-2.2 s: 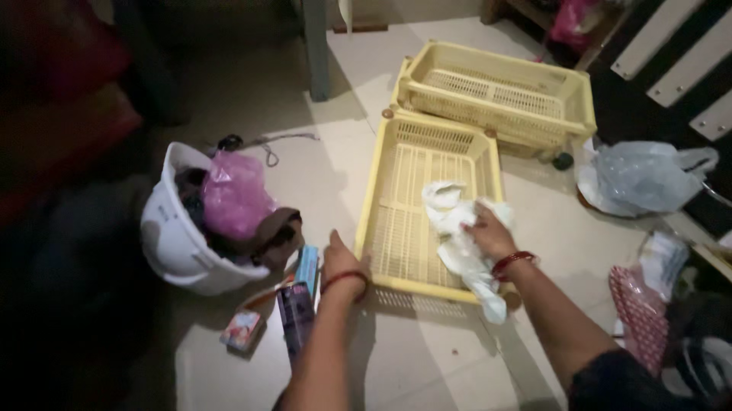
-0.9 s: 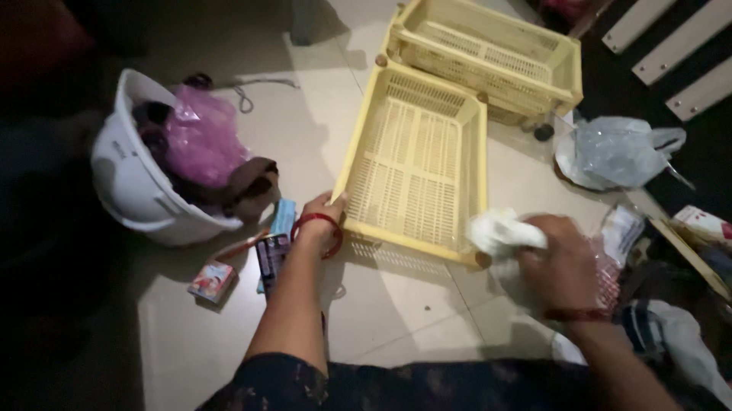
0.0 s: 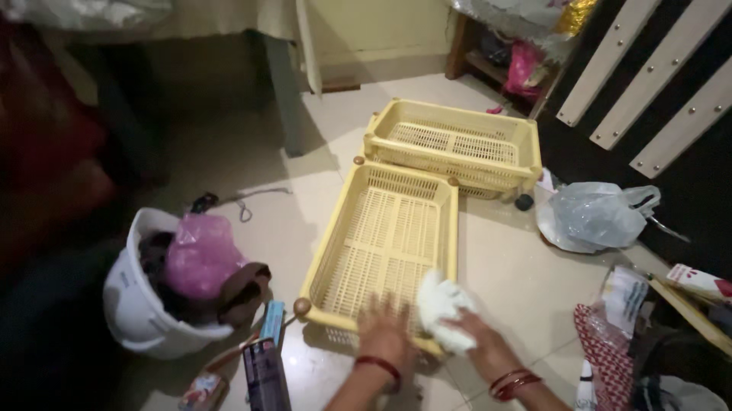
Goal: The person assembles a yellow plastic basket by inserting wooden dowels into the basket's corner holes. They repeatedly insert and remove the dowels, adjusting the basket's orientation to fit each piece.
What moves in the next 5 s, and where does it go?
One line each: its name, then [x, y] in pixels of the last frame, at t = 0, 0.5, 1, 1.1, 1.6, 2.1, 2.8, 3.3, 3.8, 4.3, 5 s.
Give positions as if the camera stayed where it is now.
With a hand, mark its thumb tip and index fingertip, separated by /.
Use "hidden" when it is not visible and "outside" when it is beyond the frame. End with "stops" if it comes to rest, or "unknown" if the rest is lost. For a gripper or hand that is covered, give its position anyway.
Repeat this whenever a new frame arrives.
yellow plastic basket with brown corner caps: [383, 251] [395, 243] [480, 267] [459, 256] [406, 225] [413, 271] [398, 269] [400, 267] [402, 265] [404, 263] [333, 167]
empty yellow plastic basket: [455, 139] [455, 139] [455, 139] [455, 139] [455, 139] [455, 139] [455, 139] [455, 139] [463, 167] [545, 137] [615, 202]
white cloth: [444, 308] [518, 251] [548, 208] [534, 218] [538, 285] [543, 332] [558, 343] stops
left hand: [413, 345]/[405, 305] [408, 317]/[406, 297] [417, 318]/[409, 280] [411, 307]/[398, 275] [336, 274]/[331, 248] [387, 334]/[388, 328] [375, 343]/[376, 335] unknown
right hand: [475, 346]/[451, 317] [509, 298]/[511, 270] [536, 269]/[545, 251] [502, 282]/[510, 257] [526, 292]/[518, 275] [549, 306]/[553, 304] [464, 311]/[452, 295] [460, 201]/[455, 179] [470, 186]/[473, 184] [580, 172]/[572, 152] [644, 235]/[627, 225]

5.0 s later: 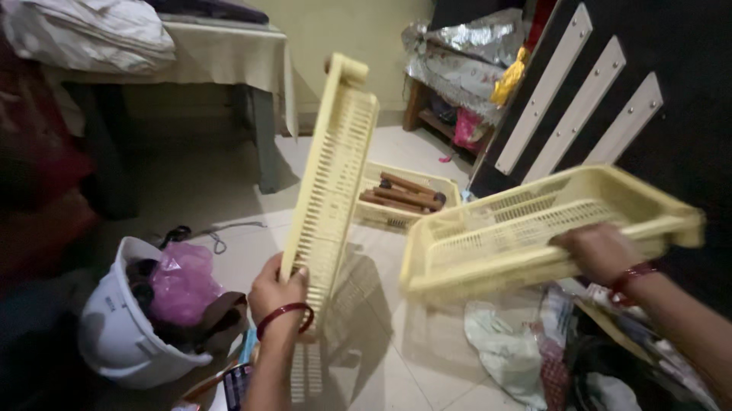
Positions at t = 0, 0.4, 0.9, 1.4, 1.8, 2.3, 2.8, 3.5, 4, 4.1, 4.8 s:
yellow plastic basket with brown corner caps: [329, 194] [315, 180] [281, 221] [247, 214] [228, 214] [241, 201] [238, 172] [227, 201] [264, 206] [270, 210] [263, 229]
empty yellow plastic basket: [547, 234] [424, 323] [415, 374] stops
yellow plastic basket of dowels: [403, 196] [403, 196] [403, 196] [403, 196] [410, 197] [414, 218] [440, 228] [454, 321] [440, 312] [434, 311] [445, 310]
brown wooden dowel: [395, 202] [395, 202] [395, 202] [395, 202] [395, 202] [395, 202] [395, 202] [395, 202] [395, 202] [395, 202] [463, 317]
left hand: [302, 272]/[288, 255] [291, 266]/[283, 256] [271, 282]/[273, 276] [227, 296]/[233, 292] [214, 291]/[222, 287] [213, 277]/[221, 271] [206, 250]/[220, 235] [215, 305]/[230, 282] [243, 288]/[254, 288] [247, 284]/[259, 285] [244, 286]/[256, 291]
right hand: [567, 255]/[555, 248] [488, 327]/[479, 326] [424, 236]/[429, 223] [427, 252]/[422, 239] [417, 242]/[413, 215] [414, 238]/[405, 231] [466, 258]/[460, 251] [489, 364]/[478, 352] [480, 358]/[466, 344] [475, 354]/[462, 346] [418, 346]/[417, 343]

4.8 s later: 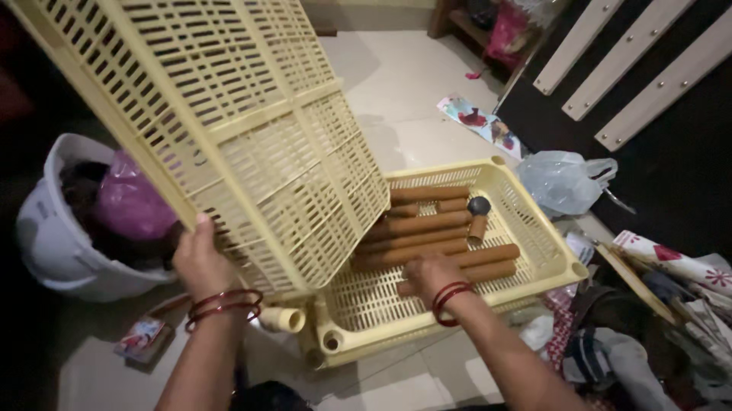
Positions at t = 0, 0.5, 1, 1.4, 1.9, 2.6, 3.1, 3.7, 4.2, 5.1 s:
yellow plastic basket with brown corner caps: [223, 143] [256, 142] [256, 159] [254, 167] [254, 166] [226, 170] [250, 211] [251, 168] [248, 170] [270, 159]
brown wooden dowel: [463, 258] [464, 258] [411, 266] [437, 247] [435, 271] [451, 249] [483, 172] [447, 121] [460, 124] [379, 198]
left hand: [200, 212]/[218, 218] [216, 211]/[224, 212] [211, 213]/[227, 220] [225, 215]/[230, 225] [222, 214]/[230, 224] [274, 246]/[296, 229] [270, 251]/[313, 223] [292, 235]/[307, 216] [260, 233]/[305, 219] [273, 239]/[302, 234]
right hand: [407, 284]/[408, 281] [416, 261]/[410, 243] [419, 246]/[438, 218] [417, 268]/[415, 252] [409, 298]/[412, 262] [437, 268]/[433, 240] [436, 194]/[432, 167] [377, 128]/[379, 130] [342, 152]/[354, 162] [325, 162]/[321, 192]

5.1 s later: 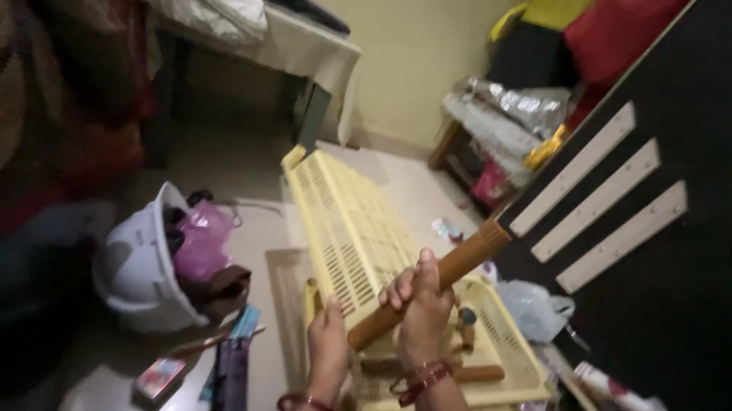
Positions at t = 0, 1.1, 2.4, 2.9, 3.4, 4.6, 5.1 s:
yellow plastic basket with brown corner caps: [349, 240] [394, 273] [421, 266] [433, 280] [456, 299] [384, 256] [378, 250]
brown wooden dowel: [429, 285] [332, 279] [340, 277] [328, 240] [365, 238] [306, 183] [305, 173]
brown wooden dowel: [463, 373] [463, 373] [444, 337] [433, 319] [419, 325] [525, 291] [513, 295]
left hand: [335, 299]/[352, 302] [347, 320]/[353, 315] [346, 307]/[352, 291] [355, 333]/[340, 319] [406, 364]/[413, 365] [368, 306]/[371, 297] [367, 300]/[372, 293]
right hand: [426, 251]/[416, 268] [488, 349]/[490, 348] [469, 380]/[472, 351] [451, 365]/[458, 343] [434, 368]/[443, 351] [496, 291]/[485, 297] [470, 298]/[470, 301]

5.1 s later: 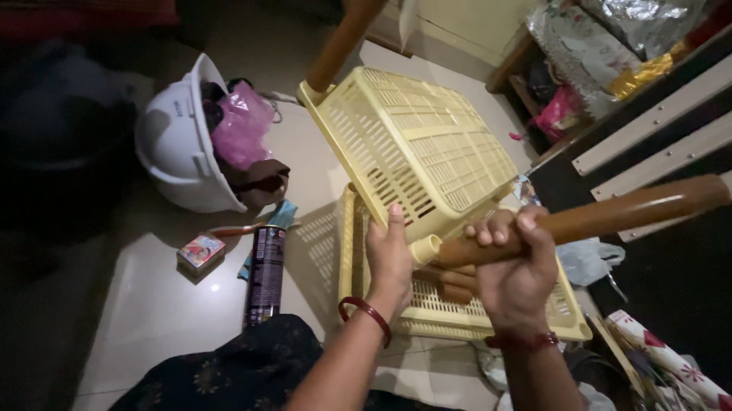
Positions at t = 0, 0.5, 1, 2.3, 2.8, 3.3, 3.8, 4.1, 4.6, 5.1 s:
yellow plastic basket with brown corner caps: [417, 154] [416, 155] [410, 150] [442, 151] [435, 180] [427, 176] [471, 206] [493, 212] [494, 137] [479, 203]
brown wooden dowel: [343, 43] [356, 29] [335, 28] [389, 22] [405, 19] [367, 31] [416, 46] [438, 48] outside [456, 109]
brown wooden dowel: [583, 221] [568, 199] [558, 202] [528, 232] [535, 195] [474, 215] [461, 192] [471, 159] outside [358, 99]
left hand: [396, 207]/[402, 202] [401, 208]/[402, 202] [387, 205]/[387, 189] [402, 202]/[409, 199] [399, 214]/[410, 209] [375, 216]/[385, 212] [391, 206]/[405, 211] [390, 184]/[424, 189] [515, 312]/[492, 240] [471, 261]/[470, 248]
right hand: [525, 219]/[523, 222] [487, 220]/[491, 196] [592, 158]/[564, 198] [587, 188]/[571, 200] [563, 159]/[528, 158] [479, 166]/[482, 175] [486, 309]/[519, 219] [522, 295]/[560, 240] [459, 193]/[526, 138] [426, 191]/[457, 162]

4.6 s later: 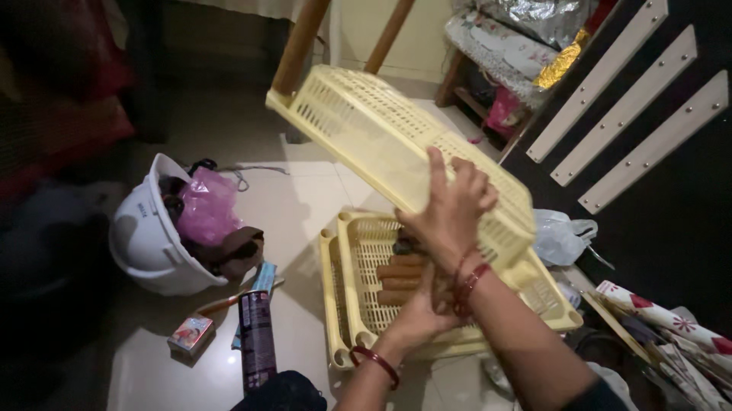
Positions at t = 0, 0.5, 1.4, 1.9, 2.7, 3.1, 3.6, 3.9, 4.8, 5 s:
yellow plastic basket with brown corner caps: [406, 160] [418, 218] [386, 218] [376, 215] [373, 212] [405, 224] [359, 221] [368, 215] [394, 221] [412, 224]
brown wooden dowel: [389, 37] [374, 143] [368, 126] [359, 129] [369, 126] [360, 126] [349, 125] [383, 124] [425, 117] [453, 124]
brown wooden dowel: [300, 46] [292, 159] [284, 145] [269, 135] [280, 90] [273, 156] [254, 88] [286, 100] [322, 91] [345, 99]
brown wooden dowel: [403, 284] [416, 289] [432, 295] [512, 201] [419, 173] [343, 164] [396, 183] [389, 195] [363, 183] [351, 180]
left hand: [471, 308]/[440, 247] [429, 272]/[428, 259] [363, 272]/[364, 254] [351, 263]/[353, 247] [353, 243]/[356, 225] [349, 253]/[357, 245] [335, 245]/[338, 230] [344, 249]/[352, 236] [320, 234]/[333, 234] [314, 229]/[335, 226]
right hand: [396, 216]/[432, 153] [364, 223]/[385, 190] [452, 289]/[446, 281] [466, 251]/[465, 227] [410, 203]/[387, 162] [329, 171]/[338, 182] [381, 172]/[380, 168] [389, 152]/[396, 164] [467, 247]/[474, 212] [489, 238]/[471, 244]

